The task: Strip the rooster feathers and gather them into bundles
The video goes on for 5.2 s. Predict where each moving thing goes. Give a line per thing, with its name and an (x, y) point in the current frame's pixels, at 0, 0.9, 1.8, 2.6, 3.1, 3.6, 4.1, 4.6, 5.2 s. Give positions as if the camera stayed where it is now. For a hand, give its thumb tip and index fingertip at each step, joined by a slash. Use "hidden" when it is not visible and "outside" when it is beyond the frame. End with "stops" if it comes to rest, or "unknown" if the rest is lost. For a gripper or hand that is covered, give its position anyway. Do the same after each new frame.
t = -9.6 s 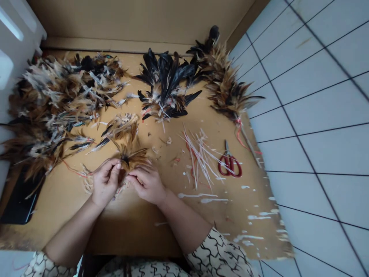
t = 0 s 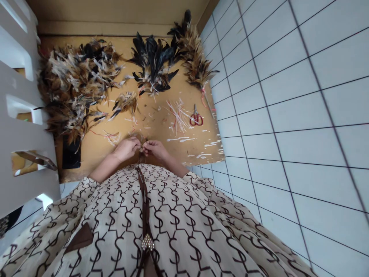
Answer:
brown feather bundle: (141, 145) (139, 139) (137, 139) (138, 139) (139, 137) (139, 137) (139, 137) (142, 135) (155, 118)
white tying string: (142, 148) (141, 148) (140, 150) (141, 148) (142, 146) (142, 143) (142, 144) (144, 143) (155, 127)
left hand: (138, 146)/(139, 150) (141, 147)/(141, 149) (142, 150)/(140, 145) (143, 148)/(141, 144) (144, 145)/(142, 145) (137, 141)/(137, 141) (138, 141)/(137, 141) (142, 142)/(141, 143) (126, 131)/(127, 126)
right hand: (141, 145)/(144, 149) (142, 148)/(144, 148) (140, 150)/(142, 149) (140, 146)/(136, 146) (143, 143)/(140, 146) (146, 145)/(144, 147) (146, 146)/(146, 148) (142, 141)/(146, 143) (151, 122)/(154, 126)

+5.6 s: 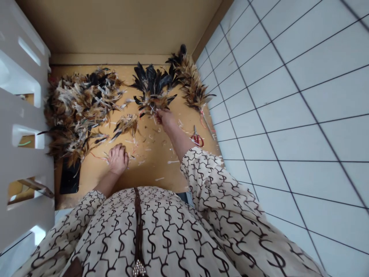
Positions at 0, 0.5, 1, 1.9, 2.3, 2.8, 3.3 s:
small tan feather tuft: (134, 123) (134, 123) (132, 124) (137, 151) (137, 155) stops
left hand: (125, 153)/(126, 147) (126, 152)/(126, 146) (126, 152)/(126, 146) (132, 155)/(132, 156) (139, 162)/(134, 161) stops
right hand: (155, 108)/(156, 112) (143, 117)/(139, 115) (133, 122)/(129, 123) (137, 157)/(141, 158) (136, 167)/(139, 167) (138, 166)/(141, 166) (135, 169)/(137, 168)

